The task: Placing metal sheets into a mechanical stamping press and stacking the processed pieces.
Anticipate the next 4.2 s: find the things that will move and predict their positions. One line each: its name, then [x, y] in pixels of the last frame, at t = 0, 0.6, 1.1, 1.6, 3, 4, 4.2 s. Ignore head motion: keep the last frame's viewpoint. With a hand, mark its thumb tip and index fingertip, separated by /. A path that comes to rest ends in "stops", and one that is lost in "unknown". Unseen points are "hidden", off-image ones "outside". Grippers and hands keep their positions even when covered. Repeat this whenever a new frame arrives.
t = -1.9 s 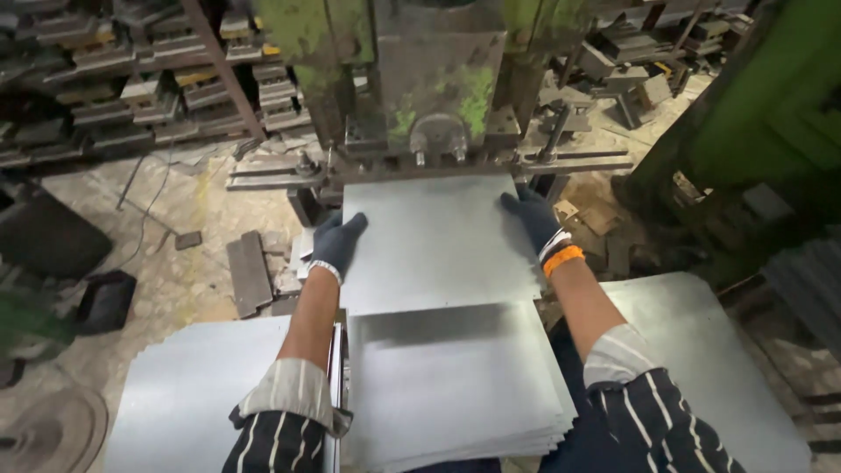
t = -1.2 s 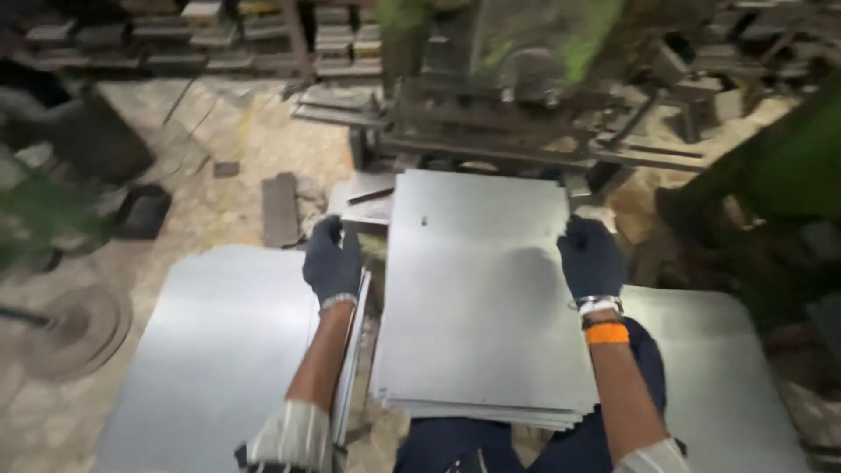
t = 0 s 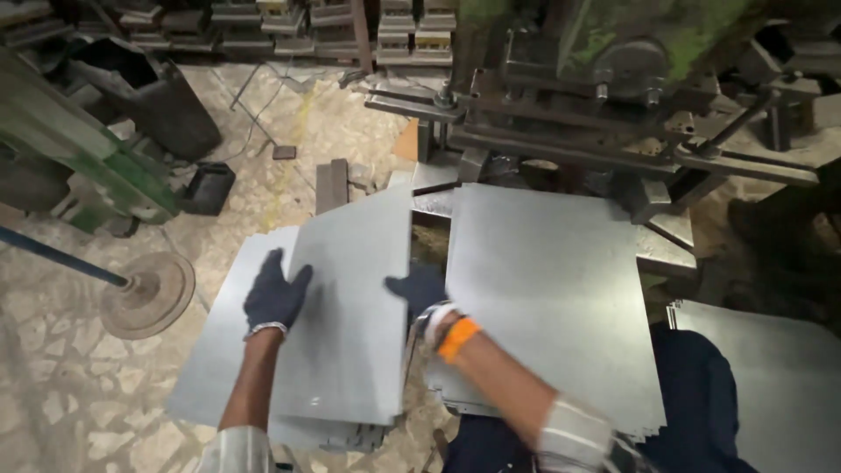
flat grey metal sheet: [344, 309] [550, 234] [564, 194] [561, 192] [555, 187] [544, 291] [542, 289]
left hand: [309, 265]/[282, 253] [472, 237]/[451, 225] [490, 172]/[471, 164] [489, 161]/[469, 159] [490, 151]/[470, 150] [501, 251]/[451, 222] [505, 246]/[459, 215]
right hand: [375, 280]/[399, 278] [627, 238]/[636, 219] [631, 177]/[637, 166] [631, 168]/[636, 162] [627, 161]/[632, 156] [606, 263]/[632, 252] [602, 265]/[627, 259]

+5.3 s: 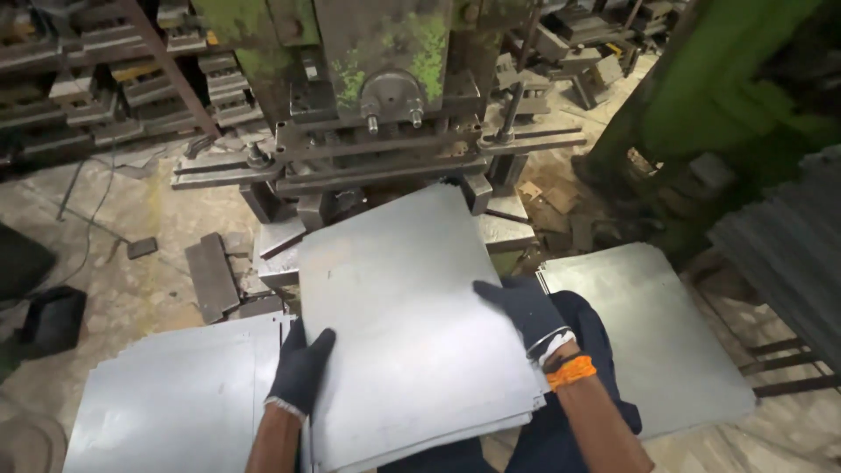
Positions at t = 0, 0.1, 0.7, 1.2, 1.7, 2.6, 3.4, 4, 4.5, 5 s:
flat grey metal sheet: [410, 322] [403, 324] [419, 326] [592, 332] [642, 347] [623, 348] [668, 348] stops
bunch of grey metal sheets: hidden hidden hidden [379, 257] [379, 257] [379, 257] [406, 327] [415, 332] [412, 344] [419, 347]
left hand: [329, 334]/[321, 314] [320, 337]/[310, 318] [352, 328]/[335, 325] [552, 324]/[533, 320] [625, 335]/[582, 318] [643, 342]/[597, 342] [422, 284]/[405, 260] [377, 311]/[338, 288] [358, 305]/[335, 311] [342, 297]/[324, 299]
right hand: [480, 283]/[491, 290] [468, 282]/[485, 277] [513, 286]/[518, 292] [738, 303]/[731, 333] [764, 329]/[785, 336] [699, 339]/[734, 331] [502, 295]/[512, 273] [489, 286]/[507, 281] [458, 288]/[473, 291] [465, 271]/[487, 246]

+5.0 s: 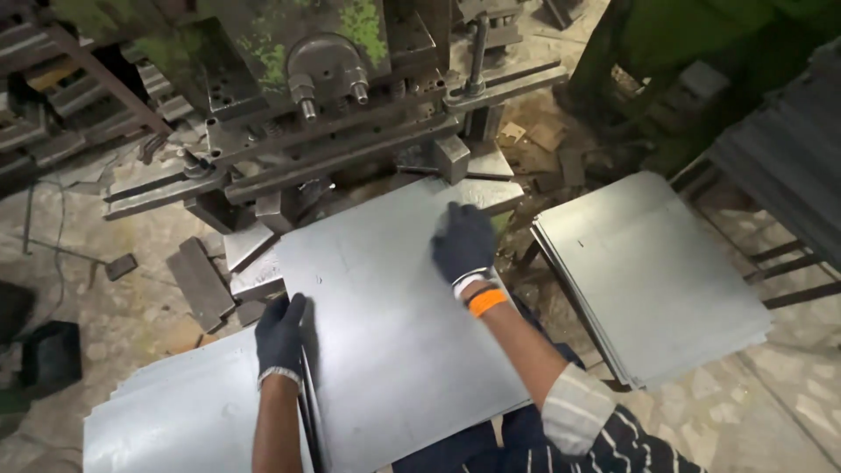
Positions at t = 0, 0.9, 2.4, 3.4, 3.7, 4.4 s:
bunch of grey metal sheets: [401, 322] [380, 330] [543, 311] [615, 268] [628, 273] [628, 273]
bunch of grey metal sheets: hidden hidden [327, 258] [327, 258] [327, 258] [404, 314]
left hand: [301, 293]/[286, 297] [275, 305]/[272, 317] [472, 254]/[431, 243] [616, 297]/[568, 307] [613, 278]/[599, 287] [317, 326]/[292, 295]
right hand: [428, 241]/[447, 211] [401, 227]/[420, 216] [664, 246]/[672, 277] [667, 255]/[713, 232] [641, 253]/[666, 227] [457, 268]/[456, 240]

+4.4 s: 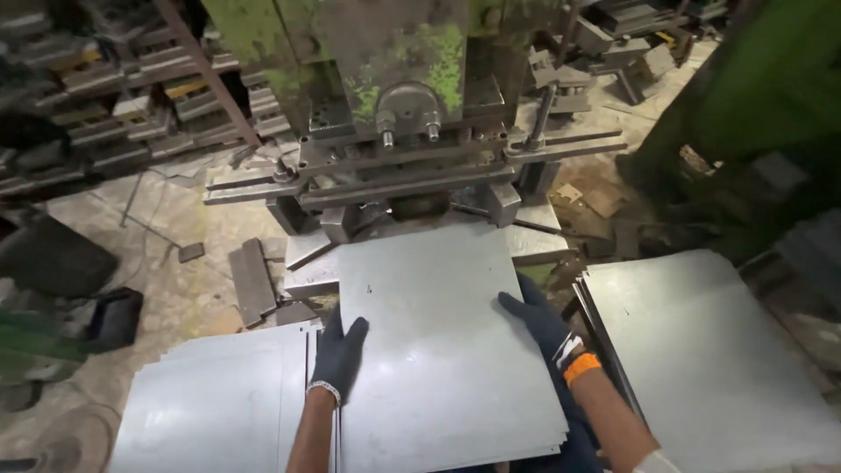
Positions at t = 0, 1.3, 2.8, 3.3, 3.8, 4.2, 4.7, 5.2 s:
bunch of grey metal sheets: [440, 344] [710, 363] [736, 380] stops
flat grey metal sheet: [210, 407] [210, 407] [210, 407] [210, 407] [210, 407] [210, 407] outside [348, 410]
left hand: [362, 327]/[345, 296] [672, 356]/[614, 301] [529, 274]/[512, 260] [221, 383]/[213, 378] outside outside [272, 452]/[232, 451] [253, 453]/[267, 440]
right hand: [502, 300]/[505, 275] outside [564, 288]/[570, 276] [299, 401]/[304, 390] [278, 468]/[275, 443] [303, 453]/[318, 421] [324, 451]/[353, 428] [421, 332]/[420, 325]

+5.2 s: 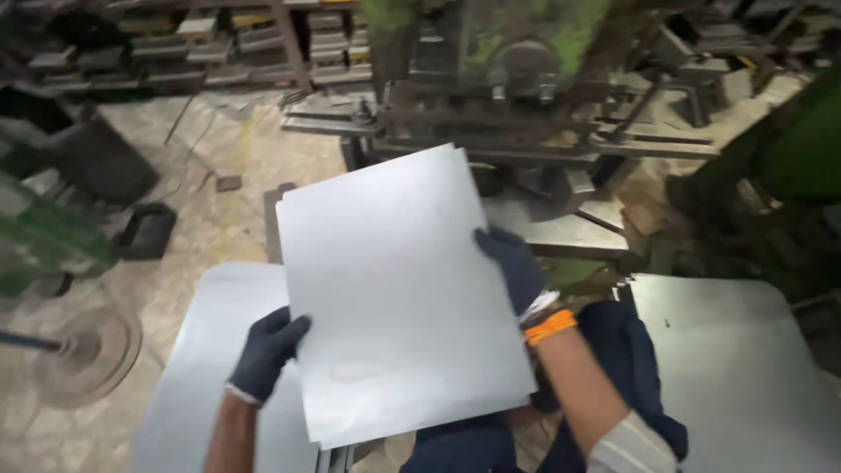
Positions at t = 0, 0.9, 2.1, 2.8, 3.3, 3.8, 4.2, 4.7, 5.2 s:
flat grey metal sheet: [397, 296] [504, 214] [502, 211] [502, 213] [504, 221] [493, 318] [502, 319] [496, 310] [516, 346]
left hand: [304, 321]/[312, 317] [440, 192]/[425, 187] [434, 185]/[416, 185] [439, 184]/[415, 190] [440, 200]/[413, 207] [424, 295]/[406, 304] [432, 292]/[417, 303] [426, 278]/[408, 288] [199, 288]/[192, 286]
right hand: [476, 240]/[470, 240] [571, 180]/[579, 171] [571, 175]/[576, 176] [569, 174]/[574, 175] [567, 191]/[576, 188] [554, 296]/[564, 283] [563, 298]/[572, 287] [549, 285]/[570, 271] [327, 345]/[332, 328]

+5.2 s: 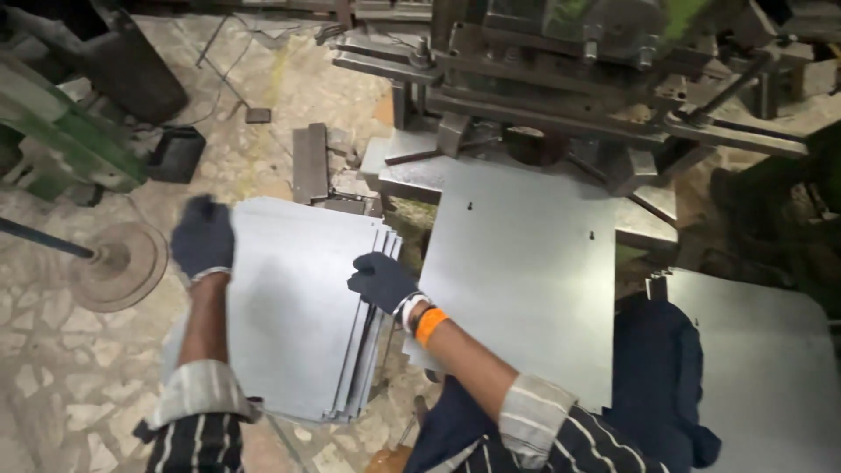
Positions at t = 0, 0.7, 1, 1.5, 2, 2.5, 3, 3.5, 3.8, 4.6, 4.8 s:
flat grey metal sheet: [282, 305] [292, 298] [292, 295] [468, 278] [551, 206] [559, 172] [556, 171] [549, 170] [548, 172] [520, 282] [522, 273]
left hand: [222, 206]/[215, 203] [320, 291]/[284, 272] [305, 278]/[281, 259] [381, 274]/[371, 264] [473, 189]/[457, 180] [490, 132]/[469, 130] [482, 130]/[462, 127] [480, 127]/[458, 126] [485, 126]/[460, 124] [448, 253]/[436, 238] [447, 238]/[433, 226]
right hand: [351, 283]/[356, 266] [366, 335]/[347, 322] [326, 297]/[346, 289] [551, 256]/[571, 239] [638, 215]/[652, 198] [637, 151]/[649, 137] [633, 150]/[646, 134] [632, 152]/[640, 141] [629, 149]/[639, 137] [605, 269]/[607, 252] [609, 258]/[617, 248]

